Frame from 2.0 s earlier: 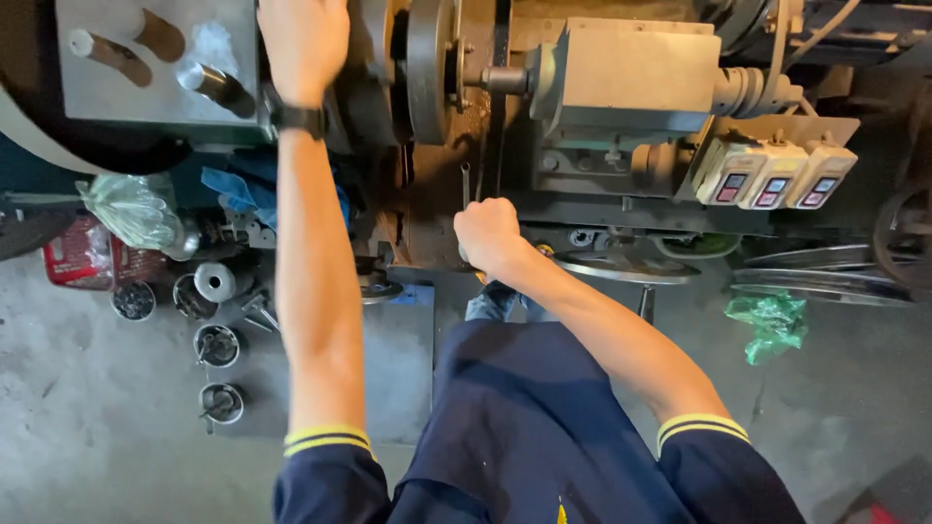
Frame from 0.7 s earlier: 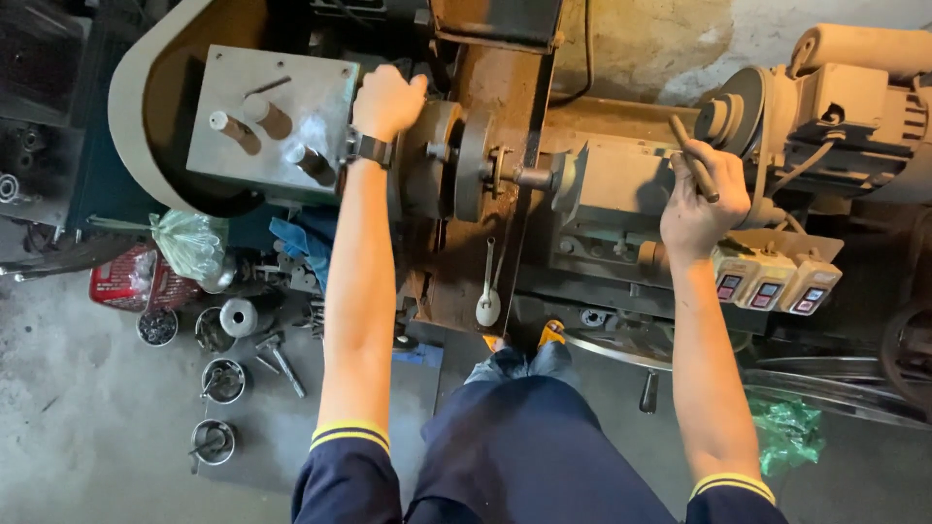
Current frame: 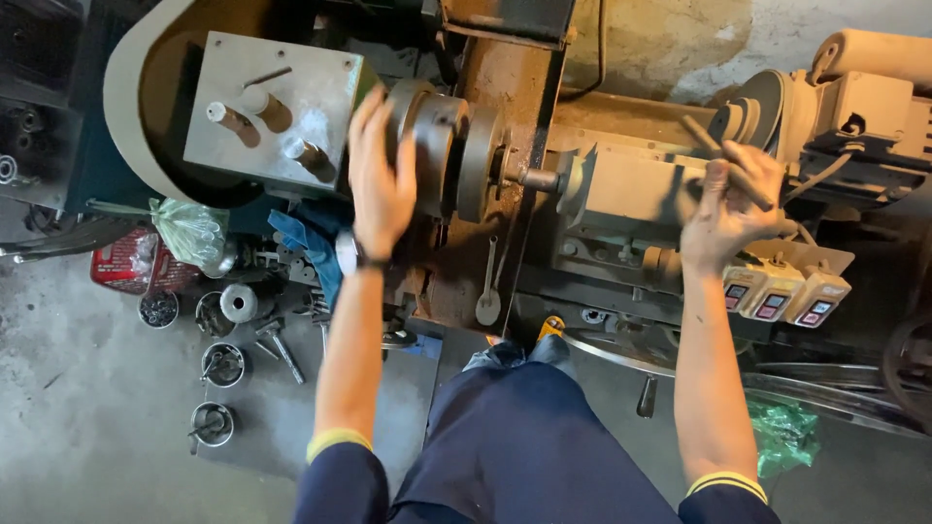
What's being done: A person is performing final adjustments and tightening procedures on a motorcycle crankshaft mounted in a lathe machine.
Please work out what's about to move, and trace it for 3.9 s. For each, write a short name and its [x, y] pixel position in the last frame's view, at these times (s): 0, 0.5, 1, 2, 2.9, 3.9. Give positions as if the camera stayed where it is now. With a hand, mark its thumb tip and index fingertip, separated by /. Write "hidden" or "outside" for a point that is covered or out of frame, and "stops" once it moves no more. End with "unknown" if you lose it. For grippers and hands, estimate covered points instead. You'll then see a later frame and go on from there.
dark metal rod: [727, 162] [540, 29] [675, 51] [710, 108] [529, 63] [722, 103]
left hand: [402, 135]/[384, 103] [431, 72]/[412, 86] [435, 75]/[408, 80] [408, 178]/[373, 151] [432, 82]/[406, 96] [426, 92]/[402, 89]
right hand: [725, 157]/[724, 148] [585, 42]/[570, 32] [670, 39]/[654, 36] [704, 98]/[700, 113] [525, 55]/[523, 57] [730, 99]/[715, 99]

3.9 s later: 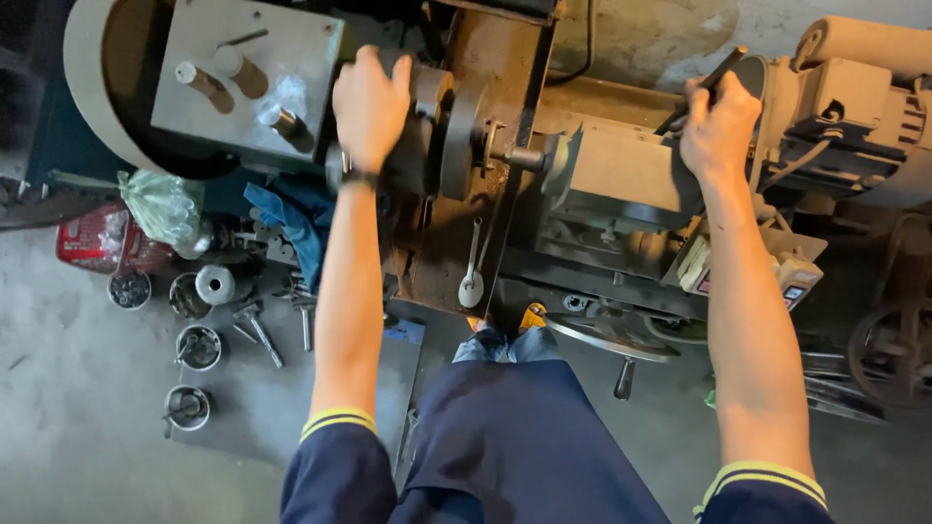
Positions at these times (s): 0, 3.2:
dark metal rod: [702, 90] [700, 38]
round steel lathe chuck: [412, 127] [425, 98]
motorcycle crankshaft with connecting rod: [466, 140] [491, 116]
left hand: [411, 67]/[387, 64] [415, 112]/[386, 87]
right hand: [710, 86]/[695, 86] [703, 34]/[701, 33]

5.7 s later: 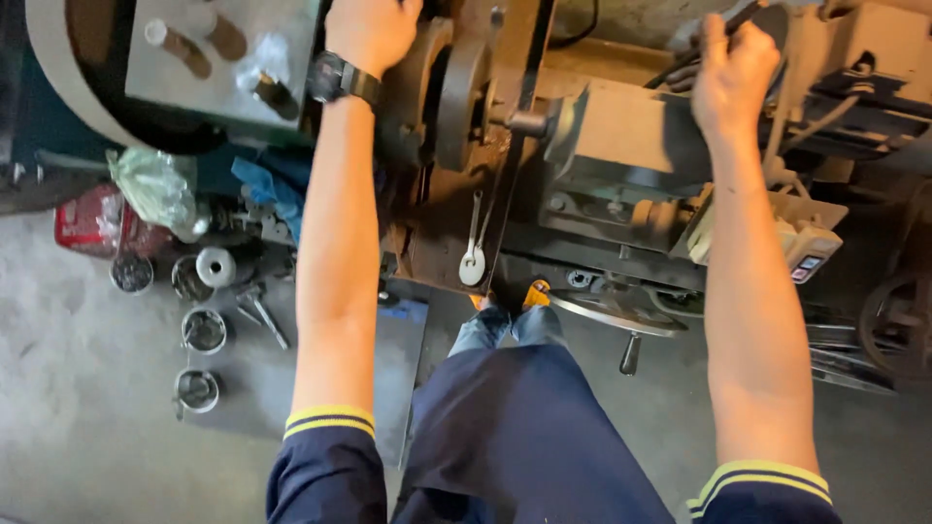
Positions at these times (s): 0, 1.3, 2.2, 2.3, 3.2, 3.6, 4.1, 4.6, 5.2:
right hand: [713, 20]/[716, 59] [697, 28]/[688, 38] [710, 27]/[698, 47] [707, 27]/[694, 44] [705, 31]/[699, 61] [707, 31]/[694, 52] [722, 20]/[715, 51] [707, 24]/[706, 61] [709, 24]/[707, 67]

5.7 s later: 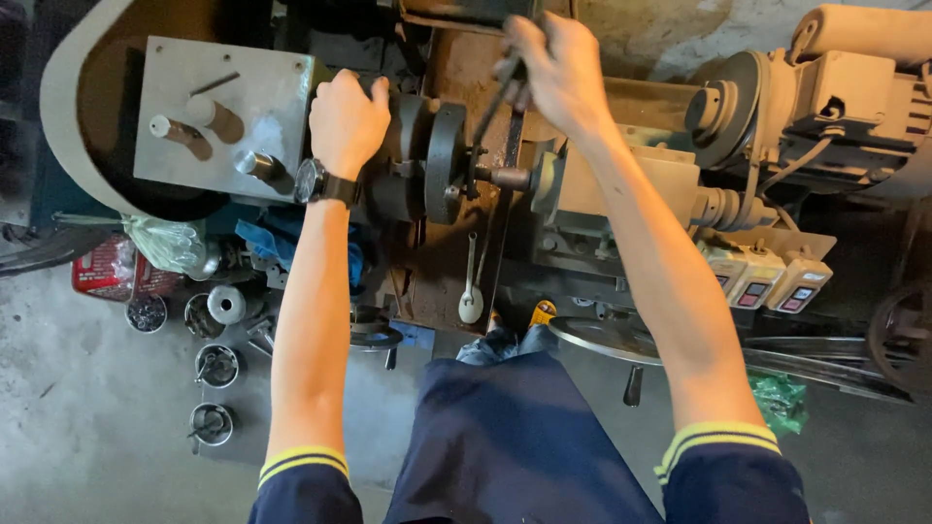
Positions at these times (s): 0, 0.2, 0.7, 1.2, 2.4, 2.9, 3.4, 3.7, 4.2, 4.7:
dark metal rod: [498, 96] [481, 79] [542, 41] [656, 89] [671, 92] [673, 98] [680, 93] [679, 89] [513, 20] [690, 36]
round steel lathe chuck: [393, 154] [398, 154] [390, 146] [380, 146] [380, 146] [388, 155] [384, 152] [383, 152] [411, 144] [416, 141]
motorcycle crankshaft with connecting rod: [449, 163] [451, 163] [446, 153] [447, 157] [447, 157] [447, 168] [454, 162] [454, 162] [468, 157] [470, 151]
small metal handwheel with crank handle: [367, 338] [367, 338] [367, 338] [367, 338] [360, 338] [354, 392] stops
left hand: [381, 81]/[355, 78] [383, 78]/[356, 80] [377, 76]/[359, 89] [377, 245]/[353, 228] [322, 326]/[300, 330] [348, 122]/[331, 101] [374, 210]/[343, 189] [356, 213]/[337, 195] [404, 66]/[381, 77] [401, 67]/[379, 73]
right hand: [528, 27]/[519, 42] [477, 19]/[478, 43] [511, 21]/outside [656, 79]/[651, 82] [670, 83]/[662, 94] [679, 85]/[667, 91] [683, 80]/[671, 86] [682, 72]/[674, 91] [563, 26]/[552, 17] [671, 14]/outside

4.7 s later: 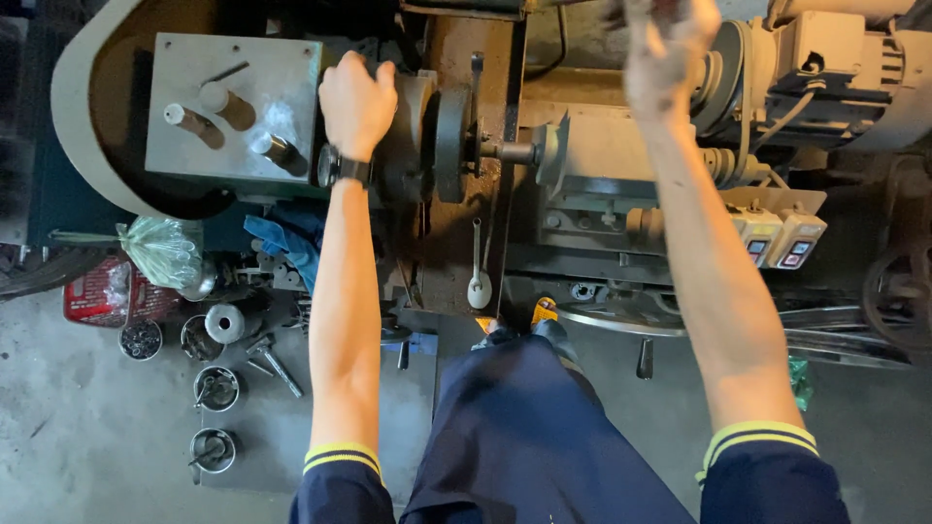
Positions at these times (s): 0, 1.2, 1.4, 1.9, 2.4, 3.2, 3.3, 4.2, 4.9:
dark metal rod: [648, 12] [671, 70] [666, 67] [464, 44] [610, 13] [663, 59] [661, 62] [646, 57] [481, 77]
round steel lathe chuck: [403, 137] [383, 140] [384, 137] [393, 145] [382, 137] [382, 133] [378, 136] [398, 150] [403, 155]
left hand: [386, 66]/[365, 73] [379, 225]/[355, 206] [365, 191]/[334, 169] [372, 80]/[346, 80] [367, 89]/[344, 81] [365, 99]/[341, 82] [361, 130]/[337, 110] [375, 81]/[350, 72] [388, 81]/[367, 98]
right hand: outside [665, 58]/[664, 71] [659, 55]/[660, 61] [453, 27]/[458, 40] [604, 6]/outside [662, 53]/[653, 60] [664, 54]/[654, 60] [645, 47]/[638, 55] [470, 41]/[482, 58]

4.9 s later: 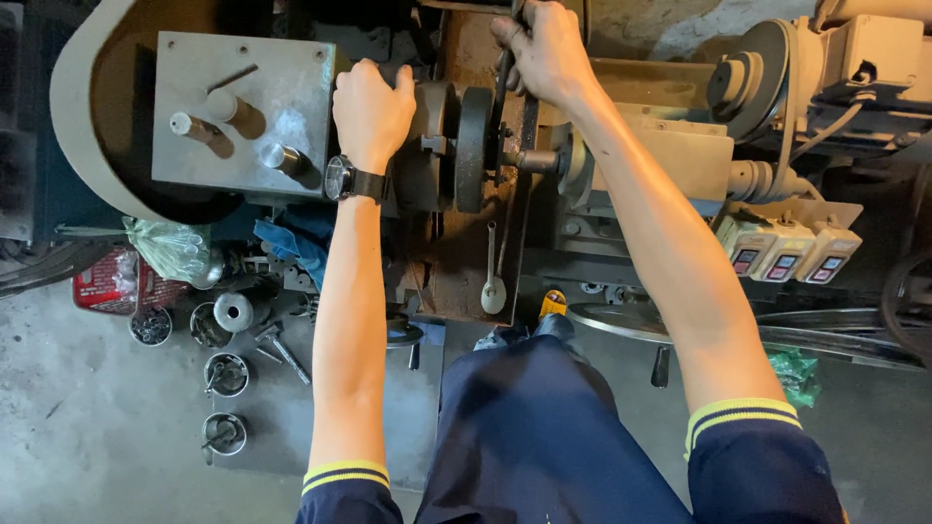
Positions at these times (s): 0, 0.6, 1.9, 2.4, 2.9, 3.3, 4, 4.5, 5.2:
dark metal rod: [505, 65] [684, 52] [690, 62] [500, 55] [664, 29] [711, 56] hidden hidden [682, 45]
round steel lathe chuck: [418, 144] [403, 129] [403, 140] [415, 143] [408, 130] [393, 141] stops
motorcycle crankshaft with connecting rod: [476, 150] [475, 142] [463, 150] [469, 149] [467, 141] [457, 135] stops
small metal handwheel with crank handle: [396, 335] [396, 335] [396, 335] [396, 335] [396, 335] [396, 335] [396, 335] [347, 317] [364, 314]
left hand: [405, 68]/[382, 86] [400, 172]/[371, 153] [389, 93]/[363, 67] [400, 61]/[373, 80] [395, 83]/[367, 74] [396, 235]/[379, 217] [378, 229]/[361, 214] [330, 313]/[330, 323] [325, 253]/[294, 245]
right hand: [496, 26]/[507, 45] [686, 37]/[697, 18] [685, 52]/[687, 66] [489, 23]/[492, 36] [661, 8]/outside [702, 44]/[719, 73] unknown

